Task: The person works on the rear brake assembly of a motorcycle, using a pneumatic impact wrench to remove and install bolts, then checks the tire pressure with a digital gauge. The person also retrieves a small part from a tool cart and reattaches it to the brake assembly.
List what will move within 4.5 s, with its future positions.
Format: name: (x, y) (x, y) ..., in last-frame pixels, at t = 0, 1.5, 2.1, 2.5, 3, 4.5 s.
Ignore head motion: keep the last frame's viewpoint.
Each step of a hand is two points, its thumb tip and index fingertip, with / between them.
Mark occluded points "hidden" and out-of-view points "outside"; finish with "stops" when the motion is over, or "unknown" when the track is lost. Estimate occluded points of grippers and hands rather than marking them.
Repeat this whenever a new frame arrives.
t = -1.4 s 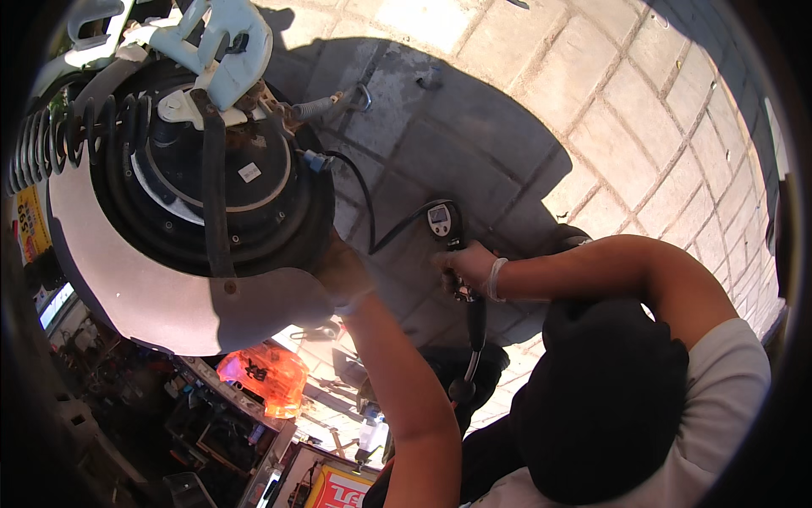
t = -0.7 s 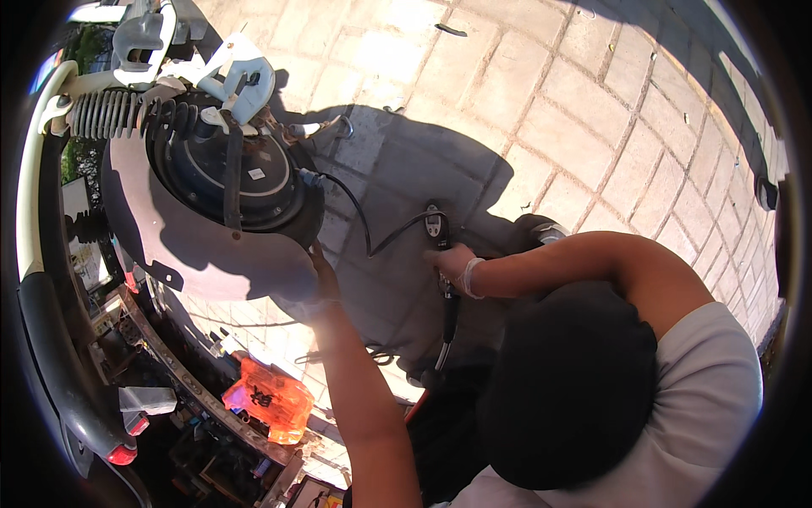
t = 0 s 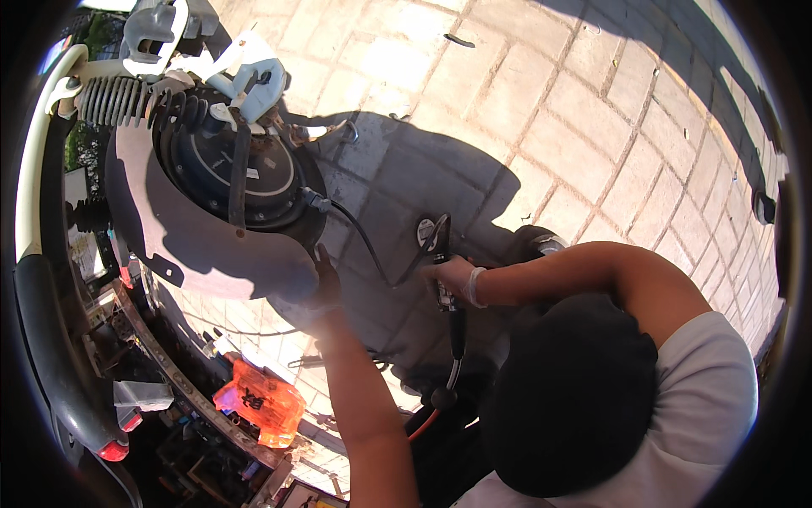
digital tire inflator gauge with black hose: (438, 249) (462, 266) stops
orange air hose with coupler: (441, 400) (425, 464) stops
wooden toolbox with handle: hidden (393, 447) (393, 447) (393, 447) (401, 443) (405, 435)
left hand: (276, 268)/(282, 245) (421, 366)/(422, 347) (425, 404)/(422, 398) (476, 444)/(468, 448) (423, 446)/(426, 441) (426, 440)/(427, 438)
right hand: (422, 269)/(425, 279) (356, 229)/(365, 230) (454, 305)/(448, 276) (480, 321)/(481, 297) (448, 296)/(446, 277) (452, 315)/(445, 289)

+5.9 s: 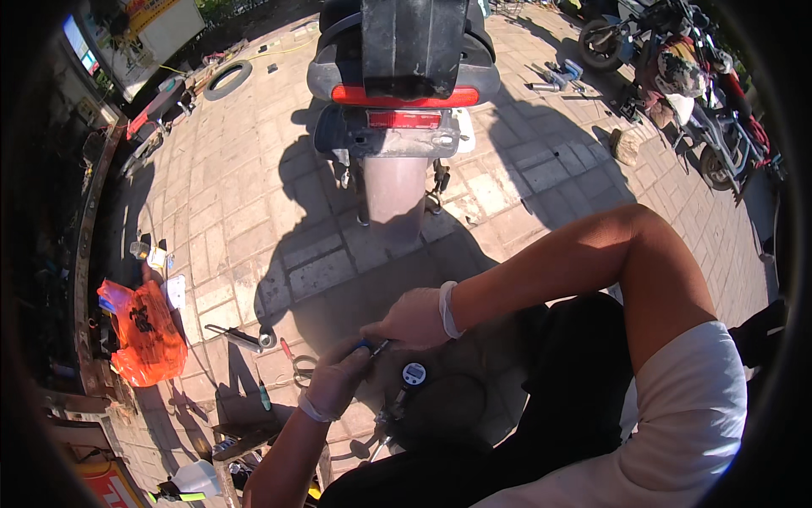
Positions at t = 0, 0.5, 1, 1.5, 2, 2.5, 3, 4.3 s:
metal air nozzle with blue valve handle: (372, 345) hidden hidden hidden (443, 292) stops
left hand: (362, 355)/(372, 342) (424, 295)/(418, 288) (378, 256)/(378, 260) (387, 254)/(383, 256) (413, 242)/(424, 247) (418, 251)/(415, 261) (409, 250)/(421, 247) (407, 249)/(420, 247)
right hand: (400, 353)/(376, 333) (429, 250)/(424, 255) (412, 243)/(406, 254) (412, 235)/(407, 246) (405, 233)/(408, 245) (400, 234)/(407, 246) (405, 234)/(405, 242) (403, 232)/(402, 241)

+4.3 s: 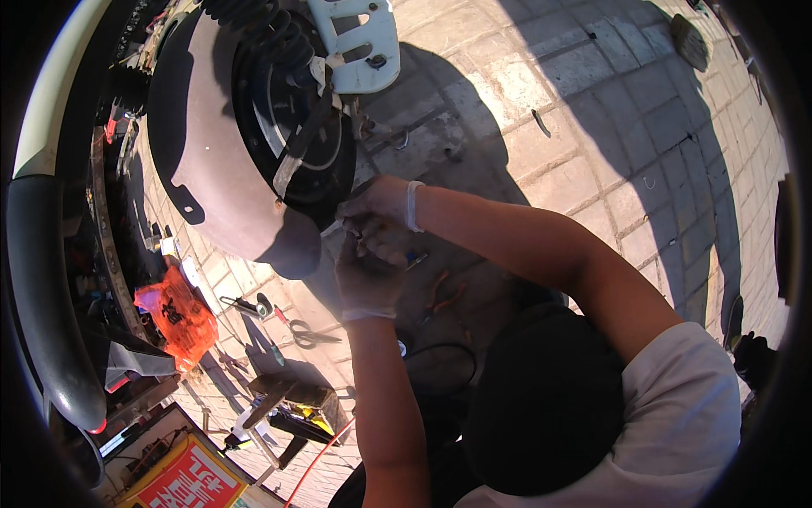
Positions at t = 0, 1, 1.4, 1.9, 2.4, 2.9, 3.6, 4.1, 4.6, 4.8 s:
left hand: (346, 232)/(363, 225) (352, 241)/(361, 243) (336, 246)/(342, 242) (340, 238)/(353, 228) (346, 227)/(353, 225) (344, 228)/(354, 224) (343, 225)/(352, 220) (348, 224)/(360, 214) (348, 229)/(361, 221) (351, 235)/(362, 232)
right hand: (336, 211)/(341, 218) (325, 227)/(336, 225) (326, 223)/(337, 229) (328, 218)/(338, 226) (328, 223)/(346, 225) (336, 210)/(342, 216) (338, 209)/(347, 214) (332, 209)/(340, 213) (336, 216)/(348, 215) (343, 220)/(355, 220)

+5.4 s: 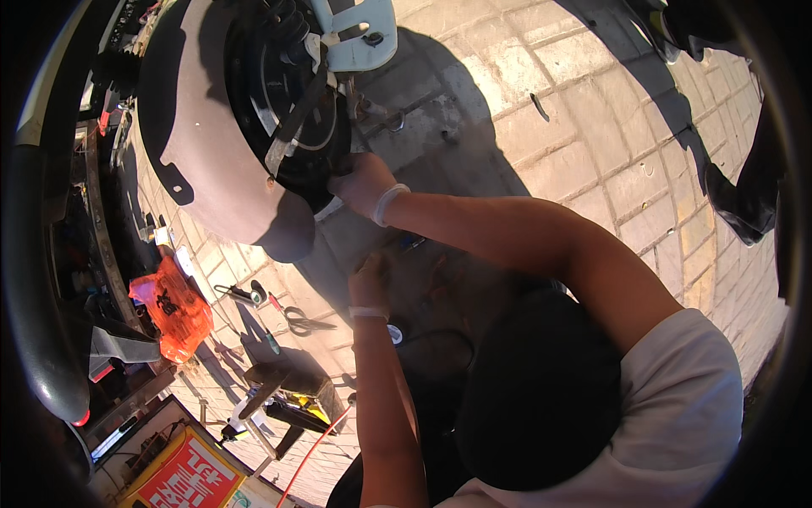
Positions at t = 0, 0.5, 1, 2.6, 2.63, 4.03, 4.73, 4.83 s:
metal air nozzle with blue valve handle: (412, 243) (412, 243) (412, 243) (342, 197) (342, 198) (341, 191) (341, 189) (345, 186)
left hand: (374, 254)/(377, 252) (385, 315)/(375, 304) (384, 371)/(364, 360) (338, 214)/(361, 202) (339, 213)/(361, 201) (342, 202)/(356, 196) (344, 202)/(361, 200) (348, 203)/(360, 203)
right hand: (332, 180)/(335, 179) (430, 228)/(439, 218) (427, 319)/(424, 308) (337, 182)/(337, 192) (337, 182)/(337, 191) (348, 178)/(342, 197) (347, 180)/(337, 187) (350, 169)/(343, 175)

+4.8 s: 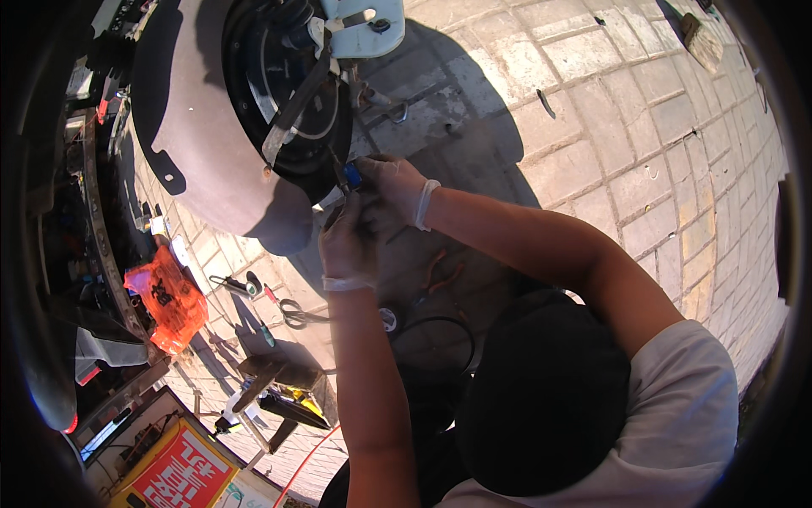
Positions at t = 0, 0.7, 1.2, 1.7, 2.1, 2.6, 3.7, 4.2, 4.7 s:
right hand: (351, 160)/(343, 165) (349, 160)/(346, 170) (342, 171)/(339, 178) (343, 164)/(342, 173) (343, 166)/(347, 169) (346, 162)/(345, 179) (338, 178)/(348, 167) (342, 168)/(345, 166) (336, 190)/(353, 172)

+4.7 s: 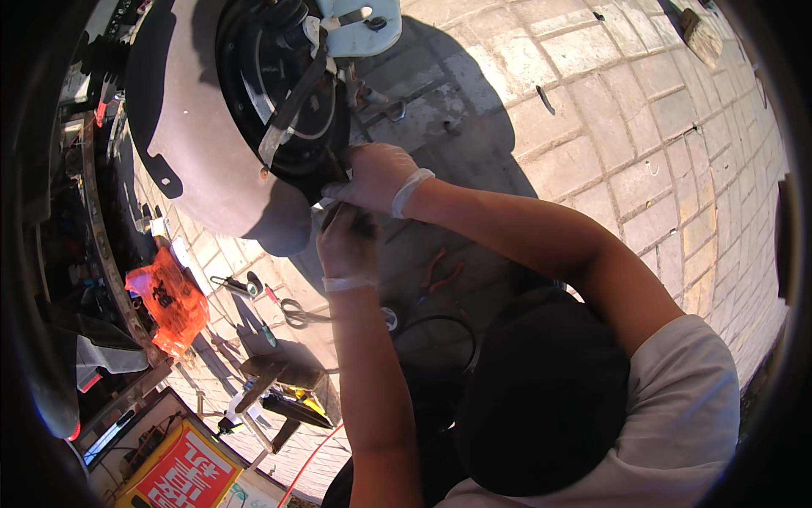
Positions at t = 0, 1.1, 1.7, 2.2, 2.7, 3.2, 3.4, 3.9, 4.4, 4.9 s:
digital tire inflator gauge with black hose: (388, 321) (388, 321) (388, 321) (378, 336) (388, 344) (408, 341) (411, 335) (462, 260) (488, 223) (488, 223)
orange air hose with coupler: (329, 437) (329, 437) (355, 408) (323, 442) (351, 378) (360, 372) (354, 372) (332, 370) (306, 450) (361, 259)
left hand: (344, 200)/(349, 193) (333, 192)/(357, 198) (365, 346)/(359, 337) (389, 373)/(382, 366) (361, 387)/(353, 370) (364, 375)/(362, 354) (365, 372)/(358, 349) (354, 358)/(346, 351) (374, 249)/(372, 260) (383, 241)/(373, 247)
right hand: (335, 190)/(352, 171) (360, 179)/(358, 169) (379, 258)/(374, 231) (417, 324)/(382, 312) (417, 331)/(389, 302) (426, 327)/(400, 289) (429, 328)/(401, 285) (476, 263)/(455, 221) (341, 151)/(355, 152) (370, 210)/(364, 224)

